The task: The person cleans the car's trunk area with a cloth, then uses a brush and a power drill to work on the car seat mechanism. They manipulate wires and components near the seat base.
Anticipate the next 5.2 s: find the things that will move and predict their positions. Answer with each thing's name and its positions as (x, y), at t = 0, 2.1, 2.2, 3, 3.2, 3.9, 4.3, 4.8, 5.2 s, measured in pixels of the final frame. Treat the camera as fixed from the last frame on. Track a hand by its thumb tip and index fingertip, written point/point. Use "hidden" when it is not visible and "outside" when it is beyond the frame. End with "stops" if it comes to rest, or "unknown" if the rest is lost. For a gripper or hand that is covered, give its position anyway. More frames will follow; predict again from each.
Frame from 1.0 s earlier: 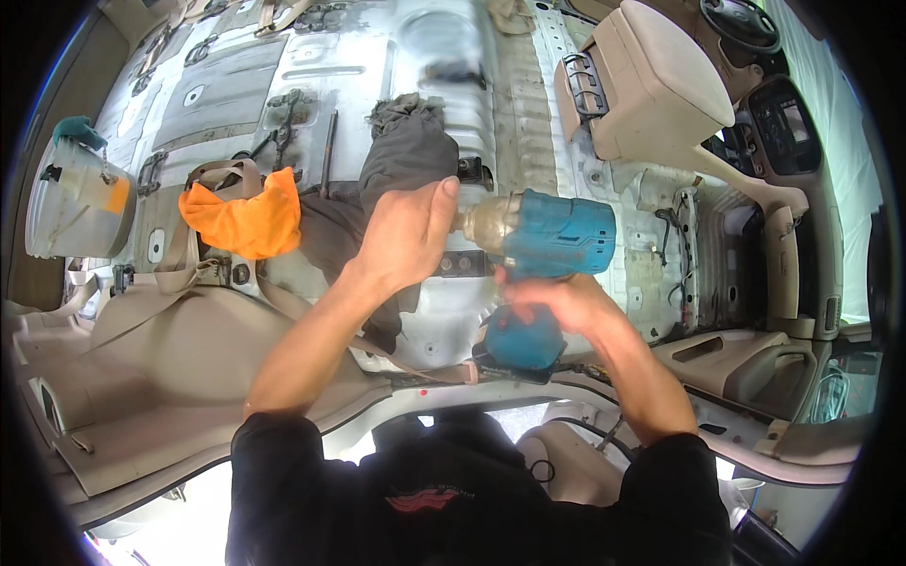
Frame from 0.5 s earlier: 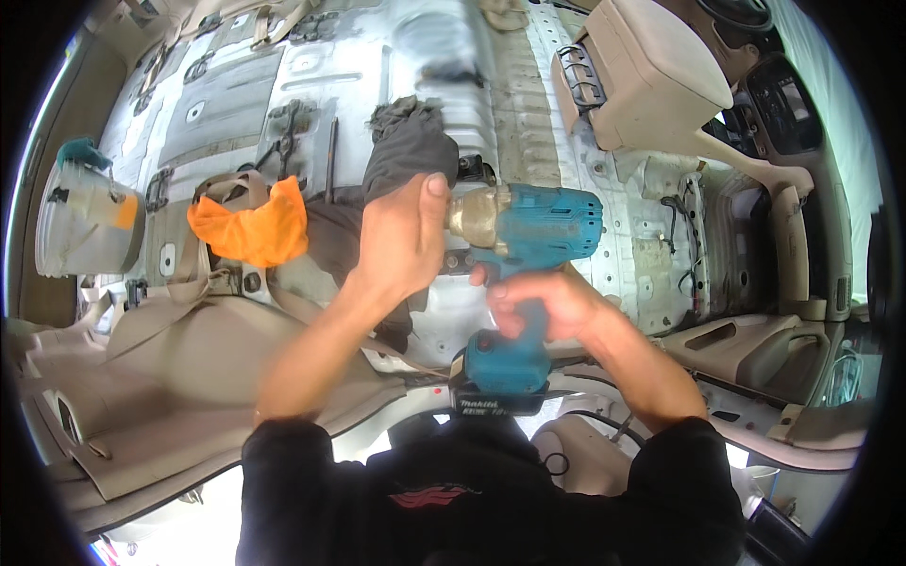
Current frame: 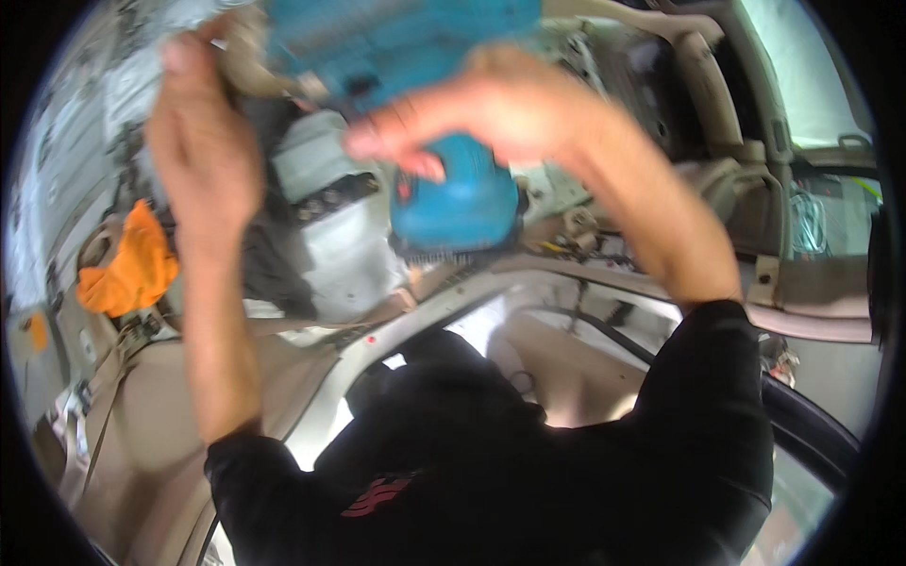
teal cordless impact drill: (411, 85) (612, 225) (616, 225) (594, 165) (604, 162) (638, 240) stops
left hand: (181, 43)/(248, 24) (588, 239)/(583, 252) (588, 239)/(583, 254) (565, 224)/(562, 220) (563, 225)/(560, 220) (596, 228)/(587, 242) stops
right hand: (351, 147)/(424, 169) (642, 228)/(621, 229) (641, 227)/(620, 226) (591, 181)/(605, 177) (591, 167)/(605, 171) (614, 223)/(621, 233) (610, 228)/(618, 237) stops

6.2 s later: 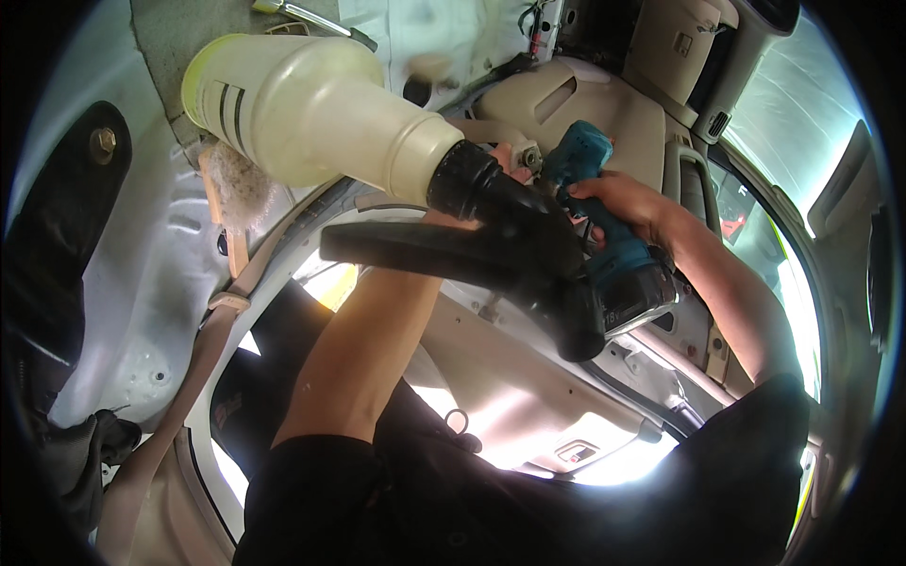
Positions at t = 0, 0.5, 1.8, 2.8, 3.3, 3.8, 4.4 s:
teal cordless impact drill: (602, 219) (600, 218) (580, 183) (602, 43) outside outside outside
left hand: (528, 171)/(504, 165) (528, 166)/(502, 161) (523, 168)/(500, 160) (427, 172)/(427, 162) (423, 159)/(440, 147) (434, 163)/(448, 151) (446, 161)/(467, 154)
right hand: (573, 189)/(570, 197) (568, 188)/(566, 193) (558, 181)/(557, 199) outside outside outside outside

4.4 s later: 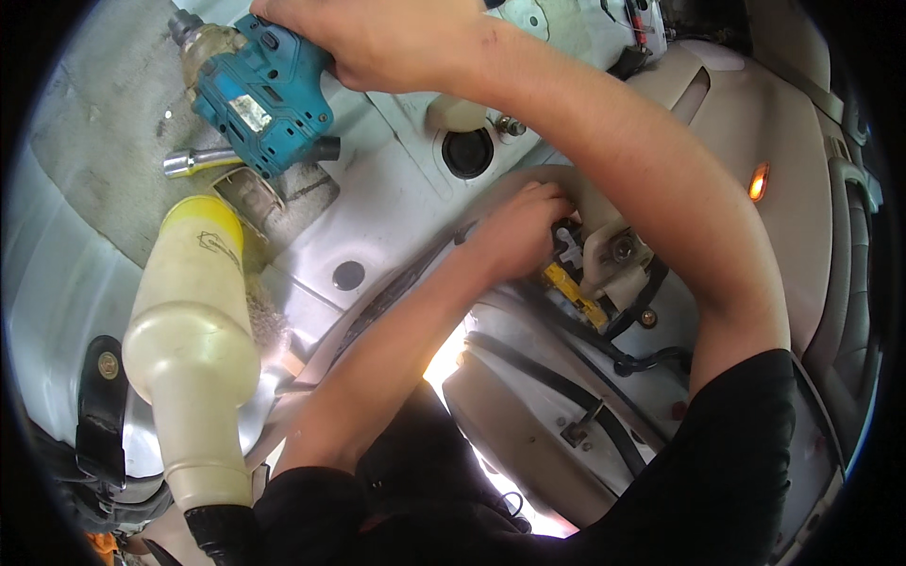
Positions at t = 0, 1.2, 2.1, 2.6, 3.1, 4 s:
teal cordless impact drill: (266, 88) (246, 69) (278, 51) stops
beige seat belt strap: (432, 233) (432, 233) (508, 184) (509, 202) (504, 204) (414, 242)
left hand: (540, 230)/(571, 215) (586, 231)/(580, 234) (525, 206)/(543, 202) (506, 256)/(528, 231) (517, 242)/(534, 217) (374, 346)/(365, 345)
right hand: (341, 44)/(291, 1) (312, 22)/outside (558, 196)/(567, 163) (579, 216)/(561, 212) (574, 212)/(560, 210) (536, 167)/(534, 122)

